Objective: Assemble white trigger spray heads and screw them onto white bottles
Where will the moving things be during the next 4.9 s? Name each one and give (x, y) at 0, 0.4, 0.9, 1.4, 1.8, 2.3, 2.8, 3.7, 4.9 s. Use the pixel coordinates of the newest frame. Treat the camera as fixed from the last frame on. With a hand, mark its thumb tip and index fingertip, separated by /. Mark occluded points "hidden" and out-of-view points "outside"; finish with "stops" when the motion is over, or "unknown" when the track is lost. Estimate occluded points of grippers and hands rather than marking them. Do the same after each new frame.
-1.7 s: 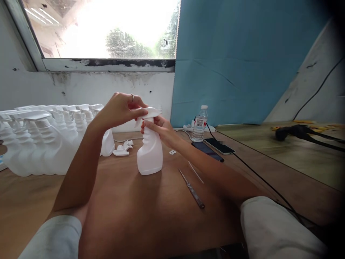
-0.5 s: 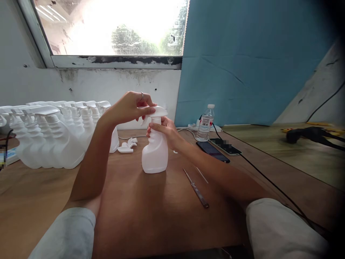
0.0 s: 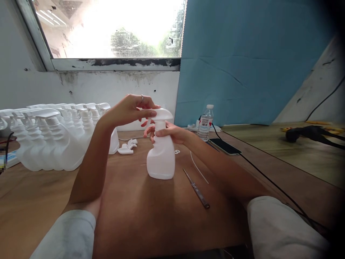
white spray bottle with trigger head: (161, 150) (160, 150) (157, 152) (93, 144) (77, 145) (76, 144) (79, 145) stops
white trigger spray head: (132, 143) (132, 143) (132, 143) (132, 143) (132, 143) (132, 143) (132, 143) (160, 150) (159, 167)
small white ring gasket: (176, 153) (176, 153) (176, 153) (176, 153) (176, 153) (176, 153) (176, 153) (170, 146) hidden
left hand: (157, 113)/(154, 116) (127, 120)/(127, 108) (156, 121)/(159, 118) (78, 112)/(73, 118) (67, 114)/(55, 116) (63, 117)/(61, 111) (100, 109)/(96, 104) (154, 155)/(165, 147) (154, 168)/(160, 165)
right hand: (156, 135)/(149, 130) (153, 135)/(147, 130) (147, 140)/(138, 135) (179, 136)/(172, 134) (198, 127)/(189, 124) (198, 130)/(189, 129) (178, 154)/(175, 148) (169, 147)/(170, 146) (165, 168)/(160, 166)

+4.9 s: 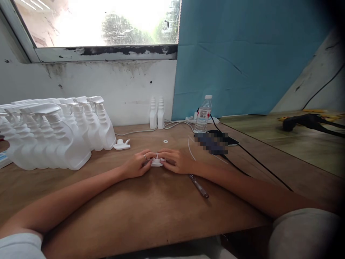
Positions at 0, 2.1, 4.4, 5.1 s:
thin white dip tube: (221, 161) (221, 161) hidden (165, 116)

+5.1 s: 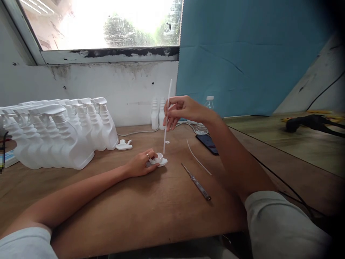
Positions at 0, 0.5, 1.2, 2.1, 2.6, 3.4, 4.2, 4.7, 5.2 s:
thin white dip tube: (167, 117) (161, 123) (162, 126) (158, 124) (152, 127) (173, 129) (163, 122) (158, 124) (158, 123)
left hand: (157, 165)/(157, 159) (157, 165)/(156, 160) (157, 165)/(157, 160) (157, 165)/(159, 152) (158, 166)/(160, 153) (159, 166)/(161, 154) (155, 132)/(155, 129) (157, 131)/(156, 122) (155, 130)/(155, 122)
right hand: (165, 116)/(168, 115) (161, 126)/(163, 122) (164, 132)/(164, 131) (159, 151)/(158, 151) (158, 151)/(159, 151) (159, 153)/(162, 156) (156, 161)/(157, 156) stops

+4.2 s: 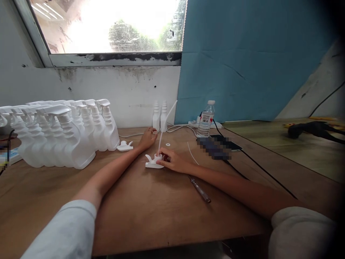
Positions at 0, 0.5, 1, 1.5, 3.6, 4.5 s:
white plastic bottle: (156, 117) (157, 116) (155, 116) (154, 115) (169, 140) (168, 140)
white trigger spray head: (154, 163) (154, 162) (155, 161) (164, 129) (283, 18) (172, 107)
thin white dip tube: (164, 124) (160, 126) (160, 125) (177, 75) (219, 90) hidden
left hand: (156, 134)/(157, 132) (158, 134)/(158, 125) (156, 132)/(157, 124) (152, 132)/(154, 128) (152, 158)/(160, 157) (153, 157)/(160, 155)
right hand: (157, 163)/(158, 158) (155, 166)/(156, 158) (156, 164)/(156, 157) (167, 132)/(169, 122) (280, 35)/(230, 57) (178, 112)/(165, 98)

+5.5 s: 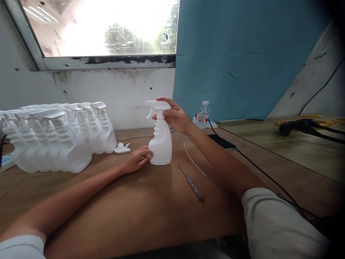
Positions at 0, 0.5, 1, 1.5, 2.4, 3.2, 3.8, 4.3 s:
white plastic bottle: (161, 144) (159, 144) (154, 146) (153, 147) (154, 149) (153, 149) (155, 150) (153, 152)
white trigger spray head: (158, 107) (157, 107) (154, 109) (153, 109) (153, 110) stops
left hand: (151, 159)/(152, 159) (151, 100)/(151, 97) (152, 107)/(151, 106) (151, 108)/(149, 109) (152, 110)/(147, 110) (151, 110)/(146, 111) (113, 100)/(114, 86) (136, 109)/(138, 102)
right hand: (164, 113)/(158, 100) (161, 112)/(157, 102) (156, 119)/(147, 120) (151, 118)/(147, 119) (153, 119)/(149, 120) (155, 119)/(150, 122) (150, 135)/(148, 127) (146, 135)/(144, 130)

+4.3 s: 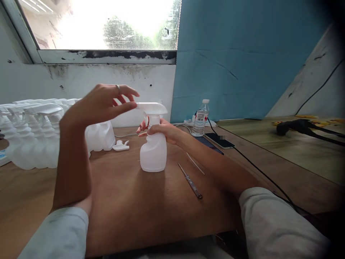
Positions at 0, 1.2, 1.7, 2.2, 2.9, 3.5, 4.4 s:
white plastic bottle: (153, 150) hidden hidden (85, 145) stops
white trigger spray head: (153, 109) hidden hidden hidden (67, 110) stops
white trigger spray head: (121, 146) (121, 146) (121, 146) (121, 146) (124, 147) (153, 159) (154, 163)
small white ring gasket: hidden (165, 143) (165, 143) (165, 143) (166, 143) (161, 152) hidden
right hand: (146, 133)/(144, 127) (199, 88)/(194, 94) (196, 94)/(195, 99) (174, 121)/(176, 125) (169, 144)/(165, 144) (164, 150)/(164, 151) (159, 160)/(154, 160)

